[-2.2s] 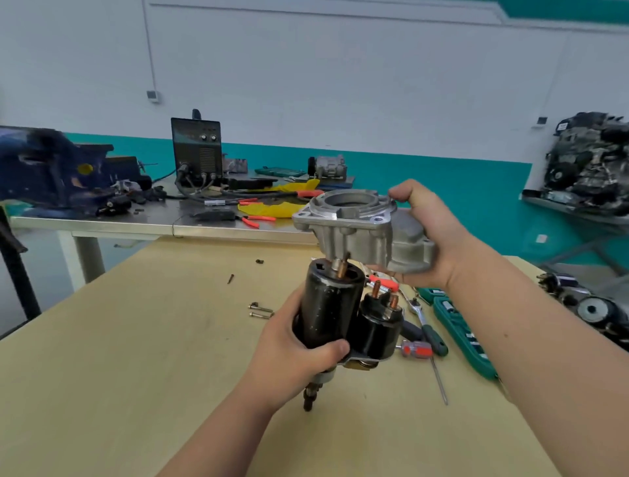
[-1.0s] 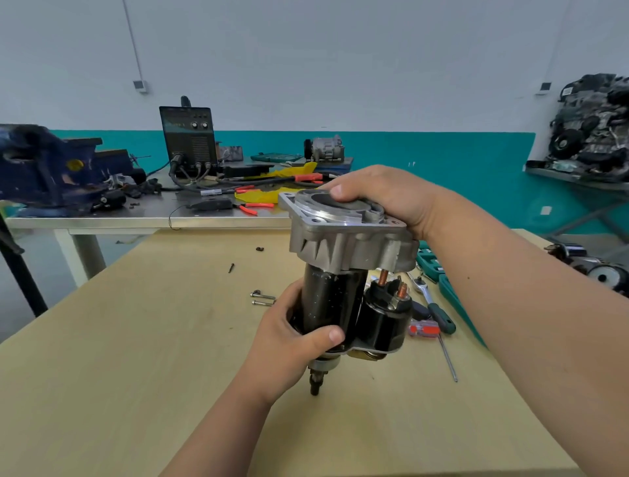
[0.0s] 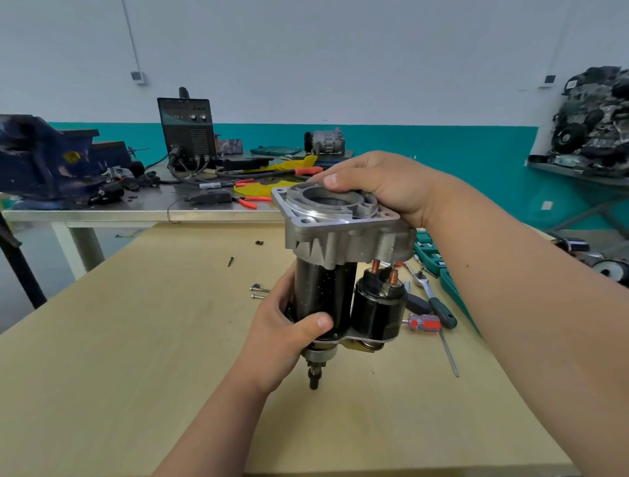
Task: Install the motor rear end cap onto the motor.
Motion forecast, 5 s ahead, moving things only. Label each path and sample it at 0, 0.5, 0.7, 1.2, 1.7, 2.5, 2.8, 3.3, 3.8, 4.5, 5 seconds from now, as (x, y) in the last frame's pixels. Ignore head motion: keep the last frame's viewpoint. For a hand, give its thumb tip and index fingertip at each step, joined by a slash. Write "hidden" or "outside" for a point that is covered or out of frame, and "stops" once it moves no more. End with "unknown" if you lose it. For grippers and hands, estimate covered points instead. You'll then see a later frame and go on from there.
black starter motor body with solenoid: (332, 300) (327, 299) (331, 298) (315, 298) (329, 297) (325, 292) (324, 291) (309, 292) (290, 296) (308, 342) (304, 299)
silver cast aluminium end cap: (339, 228) (338, 221) (346, 221) (323, 232) (336, 238) (364, 189) (390, 214) (378, 330) (392, 350) stops
left hand: (336, 308)/(325, 265) (328, 316)/(318, 271) (333, 315)/(320, 271) (322, 316)/(310, 279) (338, 322)/(298, 255) (331, 323)/(314, 278) (329, 321)/(314, 276) (317, 313)/(304, 281) (310, 320)/(287, 283) (301, 290)/(332, 310) (262, 266)/(278, 316)
right hand: (322, 185)/(307, 189) (325, 183)/(316, 187) (328, 170)/(315, 188) (302, 223)/(288, 177) (288, 215)/(313, 200) (364, 152)/(346, 174) (417, 155)/(373, 173) (357, 346)/(379, 291) (309, 420)/(320, 414) (332, 326)/(293, 302) (308, 313)/(291, 262)

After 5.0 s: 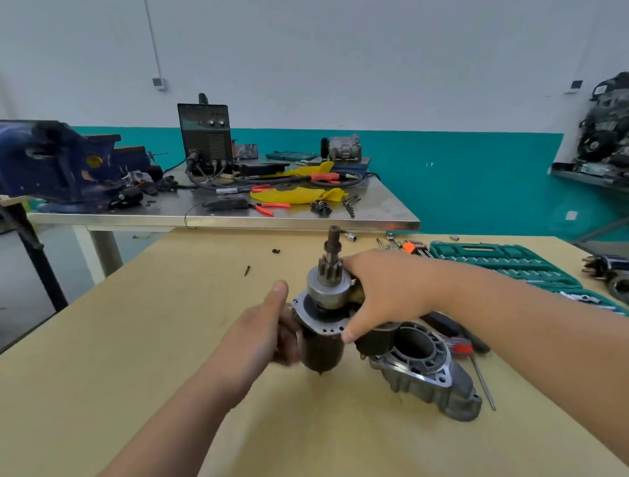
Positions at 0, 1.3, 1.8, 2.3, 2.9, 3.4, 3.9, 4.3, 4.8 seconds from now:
black starter motor body with solenoid: (329, 320) (327, 326) (325, 325) (328, 334) (326, 338) (324, 337) (311, 333) (314, 336) (309, 340)
silver cast aluminium end cap: (425, 369) (425, 369) (425, 369) (425, 369) (425, 369) (425, 369) (425, 369) (420, 365) (297, 245)
left hand: (284, 282)/(301, 336) (335, 316)/(318, 290) (332, 321)/(313, 281) (338, 344)/(319, 286) (337, 344)/(316, 288) (340, 340)/(318, 288) (312, 324)/(303, 295) (313, 328)/(306, 298) (306, 324)/(303, 301)
right hand: (334, 336)/(315, 278) (329, 267)/(324, 281) (327, 275)/(319, 282) (339, 283)/(317, 270) (333, 278)/(316, 264) (327, 287)/(307, 275) (373, 297)/(368, 281) (392, 364)/(389, 308) (292, 266)/(262, 182)

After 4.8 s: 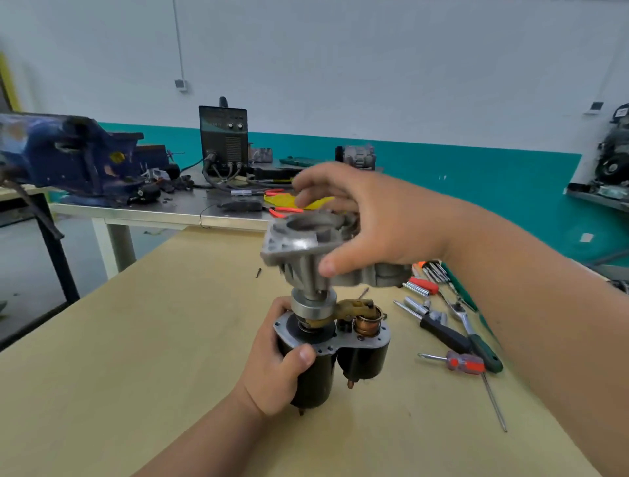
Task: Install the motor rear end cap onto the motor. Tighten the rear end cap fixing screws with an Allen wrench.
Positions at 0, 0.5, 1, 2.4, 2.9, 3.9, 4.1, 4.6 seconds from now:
black starter motor body with solenoid: (322, 346) (322, 359) (319, 381) (244, 344) (245, 352) (246, 357) stops
silver cast aluminium end cap: (324, 251) (311, 286) (323, 314) (230, 288) (225, 290) (213, 304) (212, 305) (222, 305)
long fixing screw: hidden hidden hidden hidden (303, 219) (249, 299) stops
left hand: (322, 329)/(318, 306) (332, 341)/(323, 295) (334, 340)/(321, 300) (239, 320)/(235, 295) (245, 318)/(250, 292) (249, 319)/(247, 289) (248, 323)/(247, 288) (253, 326)/(248, 290)
right hand: (315, 271)/(289, 188) (318, 310)/(289, 218) (342, 326)/(335, 283) (292, 307)/(293, 313) (299, 205)/(299, 190) (256, 287)/(244, 284) (258, 293)/(246, 283) (261, 293)/(253, 283)

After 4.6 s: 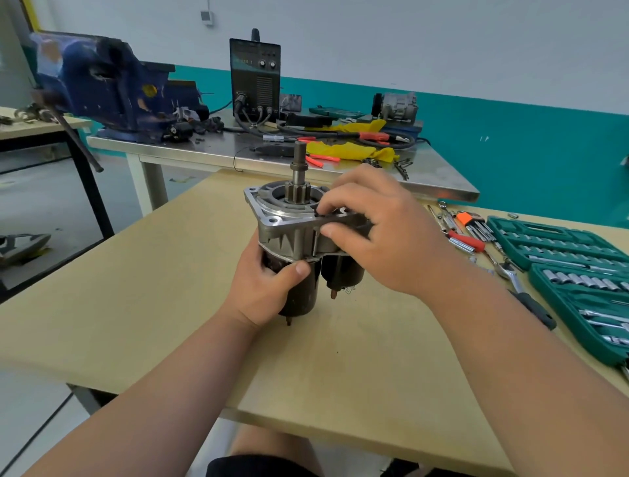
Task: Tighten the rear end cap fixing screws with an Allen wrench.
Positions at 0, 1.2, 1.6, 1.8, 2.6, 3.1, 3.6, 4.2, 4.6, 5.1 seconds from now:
black Allen wrench: (416, 275) (416, 275) (416, 275) (416, 275) (392, 264) (400, 252) (323, 152) (315, 155) stops
stubby red-handled screwdriver: (515, 317) (515, 317) (519, 323) (516, 317) (433, 306) stops
left hand: (310, 257)/(299, 226) (293, 257)/(287, 228) (290, 252)/(279, 224) (291, 253)/(279, 223) (291, 253)/(285, 228) (292, 253)/(285, 226) (297, 254)/(289, 223) stops
right hand: (324, 222)/(316, 211) (520, 270)/(514, 278) (543, 344)/(556, 349) (513, 312)/(536, 314) (414, 259)/(412, 257) (398, 242)/(397, 253) (324, 135)/(302, 132) (298, 142)/(307, 152) (296, 159)/(315, 165) (296, 164)/(308, 176)

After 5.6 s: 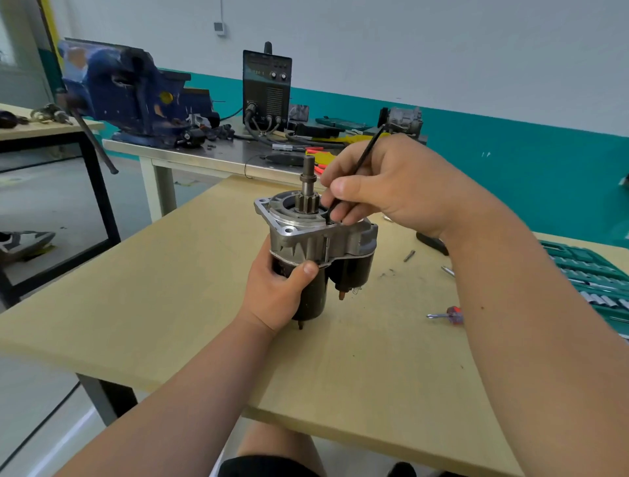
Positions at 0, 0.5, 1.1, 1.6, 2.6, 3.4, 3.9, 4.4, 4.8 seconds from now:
black Allen wrench: (356, 169) (345, 166) (346, 165) (344, 173) (342, 172) (350, 179) (352, 175) (341, 167) (345, 188)
right hand: (331, 182)/(320, 184) (322, 182)/(319, 182) (340, 135)/(335, 98) (345, 110)/(364, 151) (347, 105)/(344, 80) (341, 112)/(332, 127) (362, 114)/(359, 121) (374, 108)/(320, 102) (350, 115)/(325, 101)

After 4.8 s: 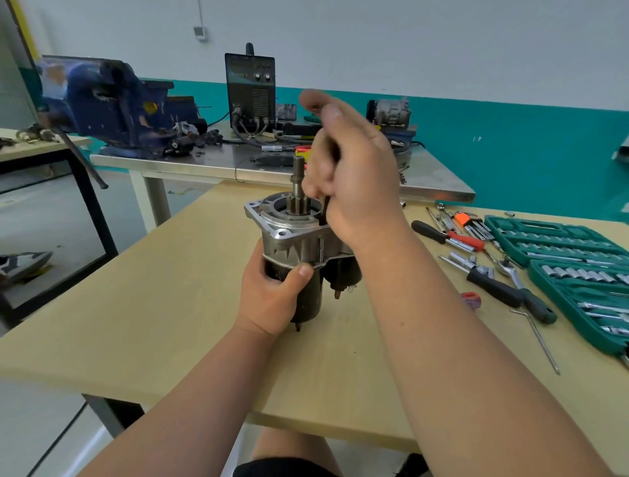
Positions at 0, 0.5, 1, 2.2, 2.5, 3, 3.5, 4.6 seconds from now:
silver cast aluminium end cap: (300, 233) (299, 231) (291, 232) (301, 231) (298, 231) (268, 234) (304, 230) (317, 234)
black Allen wrench: (328, 187) (326, 193) (333, 151) (327, 165) (322, 167) (282, 156) (341, 159) (367, 210)
left hand: (308, 265)/(299, 236) (308, 266)/(299, 239) (312, 263)/(299, 238) (308, 262)/(296, 236) (301, 260)/(289, 233) (296, 250)/(269, 219) (303, 254)/(290, 226) (311, 240)/(301, 221)
right hand: (329, 113)/(303, 100) (332, 112)/(346, 118) (304, 147)/(283, 132) (312, 173)/(308, 175) (311, 175)/(304, 183) (276, 170)/(266, 156) (338, 130)/(316, 143) (341, 151)/(327, 111)

